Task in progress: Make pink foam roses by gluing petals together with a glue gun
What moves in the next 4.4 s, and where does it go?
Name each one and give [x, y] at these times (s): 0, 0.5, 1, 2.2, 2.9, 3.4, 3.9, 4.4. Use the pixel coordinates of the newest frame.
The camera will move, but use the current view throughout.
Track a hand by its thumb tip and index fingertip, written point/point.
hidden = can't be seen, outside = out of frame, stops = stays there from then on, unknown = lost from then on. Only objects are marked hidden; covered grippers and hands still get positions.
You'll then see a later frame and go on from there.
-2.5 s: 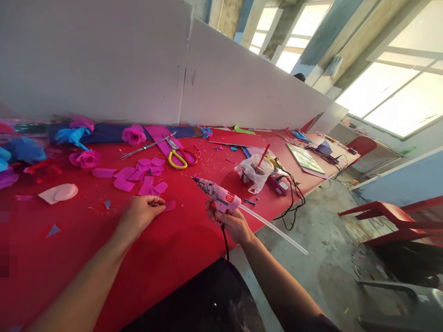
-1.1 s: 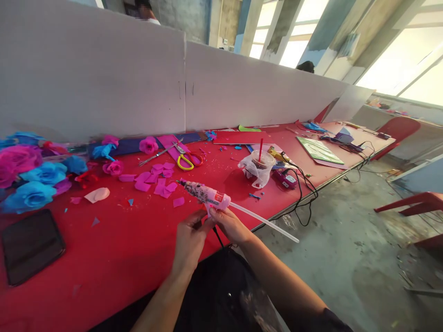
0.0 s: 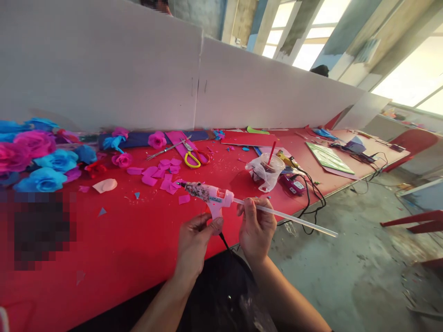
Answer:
pink hot glue gun: [213, 196] [209, 197] [221, 187] hidden hidden [202, 197] stops
long translucent glue stick: [284, 217] [279, 213] [276, 206] hidden hidden [259, 193] [263, 190] [259, 187]
left hand: [224, 219]/[219, 224] [221, 218]/[219, 221] [188, 216]/[193, 217] [174, 209]/[183, 203] stops
right hand: [249, 200]/[249, 206] [245, 201]/[244, 204] [218, 194]/[213, 201] unknown

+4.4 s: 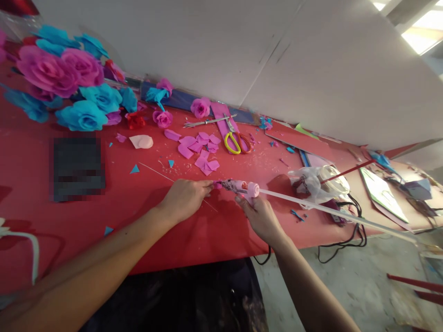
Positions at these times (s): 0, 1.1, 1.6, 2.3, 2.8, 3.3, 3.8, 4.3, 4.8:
pink hot glue gun: [243, 188] [245, 192] [246, 185] [243, 189] [245, 185] [254, 181] [262, 180] [261, 183] [282, 180]
long translucent glue stick: [336, 213] [347, 214] [347, 203] [347, 203] [350, 199] [348, 198] [326, 222] [319, 222] [337, 228]
thin wire stem: [174, 182] [174, 182] [174, 182] [174, 182] [174, 182] [174, 182] [174, 182] [199, 204] [237, 223]
left hand: [208, 193]/[216, 190] [208, 192]/[218, 189] [207, 193]/[216, 189] [208, 193]/[217, 189] [209, 194]/[216, 189] [207, 194]/[217, 190] [206, 190]/[214, 186] [222, 200]/[226, 197] [253, 172]/[261, 178]
right hand: [238, 197]/[237, 194] [241, 202]/[239, 201] [240, 194]/[238, 195] [240, 197]/[240, 201] [241, 195]/[244, 201] [245, 189]/[249, 201] [255, 194]/[251, 190] [258, 195]/[252, 189] [280, 191]/[269, 185]

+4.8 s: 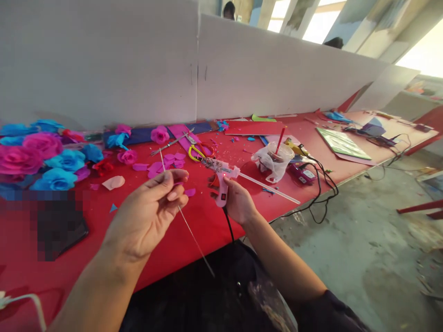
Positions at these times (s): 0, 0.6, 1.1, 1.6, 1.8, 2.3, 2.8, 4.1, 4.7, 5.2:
pink hot glue gun: [223, 170] [203, 183] [202, 187] [204, 194] [203, 195] [201, 197] [202, 194] [211, 189] [208, 189] [208, 190]
long translucent glue stick: [269, 188] [253, 193] [262, 198] [271, 206] [272, 205] [275, 213] [272, 206] [271, 188] [263, 183] [263, 183]
thin wire stem: [183, 214] [197, 234] [198, 229] [178, 221] [177, 222] [175, 223] [177, 220] [166, 205] stops
left hand: [176, 175]/[180, 177] [208, 199]/[209, 202] [208, 208]/[207, 207] [212, 216]/[210, 214] [211, 218]/[209, 217] [209, 218]/[208, 218] [210, 216]/[210, 216] [181, 204]/[190, 196] stops
right hand: [224, 178]/[215, 177] [208, 190]/[204, 192] [238, 194]/[238, 189] [243, 199]/[243, 199] [243, 200]/[242, 201] [237, 203]/[238, 202] [233, 202]/[235, 196] [208, 197]/[213, 207] [204, 198]/[214, 210] [204, 199]/[214, 211]

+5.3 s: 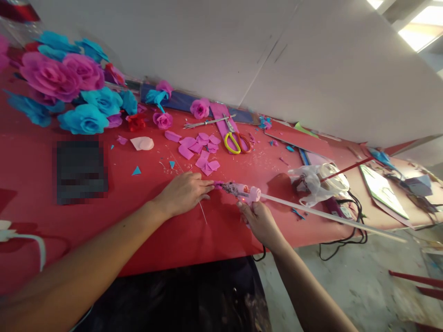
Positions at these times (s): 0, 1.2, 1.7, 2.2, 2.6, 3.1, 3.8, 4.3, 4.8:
pink hot glue gun: [244, 192] hidden [246, 194] [246, 194] [246, 195] [263, 182] [270, 149] [278, 157] [278, 157]
long translucent glue stick: [330, 217] hidden [348, 226] [351, 227] [353, 227] [318, 200] [301, 172] stops
thin wire stem: [194, 191] [195, 190] [195, 190] [195, 190] [194, 190] [194, 190] [178, 157] [190, 167] [190, 167]
left hand: [208, 196]/[216, 188] [208, 195]/[216, 189] [208, 196]/[215, 188] [208, 196]/[216, 188] [208, 195]/[215, 188] [207, 191]/[212, 191] [201, 156]/[207, 152] stops

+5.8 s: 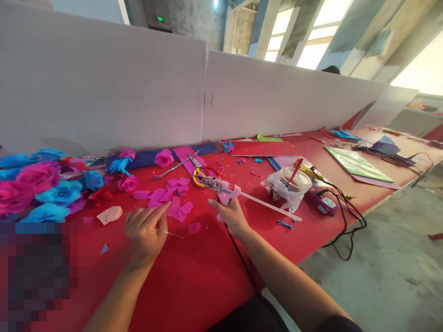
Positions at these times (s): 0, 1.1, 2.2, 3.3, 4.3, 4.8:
pink hot glue gun: [224, 189] [224, 191] [223, 209] [219, 228] [232, 196] [237, 183]
long translucent glue stick: [270, 207] [265, 207] [280, 204] [304, 231] [280, 191] [273, 178]
thin wire stem: [154, 228] [155, 229] [110, 224] [111, 222] [116, 217] [123, 213]
left hand: [165, 211]/[171, 203] [175, 219]/[184, 211] [135, 203]/[139, 196] [132, 202]/[137, 196] [138, 203]/[136, 192] [136, 205]/[137, 193]
right hand: [208, 200]/[219, 207] [216, 200]/[216, 211] [217, 221]/[221, 229] [214, 242]/[212, 238] unknown

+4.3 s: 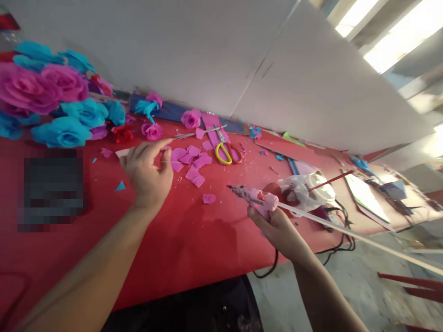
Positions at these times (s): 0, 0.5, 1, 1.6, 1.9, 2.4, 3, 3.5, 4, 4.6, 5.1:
pink hot glue gun: [255, 181] [263, 171] [267, 182] [265, 188] stops
long translucent glue stick: [307, 194] [301, 179] [311, 207] [294, 216] stops
thin wire stem: [145, 159] [152, 157] [157, 160] hidden hidden hidden [136, 160] [166, 173] [161, 170] [164, 177] [171, 180]
small pink foam petal: [208, 198] [208, 198] [208, 198] [208, 198] [208, 197] [226, 164] [197, 184] [203, 172] [207, 167] [207, 173] [204, 172]
left hand: [169, 153]/[170, 141] [167, 154]/[170, 143] [169, 155]/[172, 145] [175, 161]/[177, 154] [180, 157]/[183, 150] [178, 159]/[182, 149] [171, 162]/[178, 162] [190, 167]/[191, 163] [188, 165]/[189, 165] [187, 164]/[192, 159] [193, 174]/[204, 170]

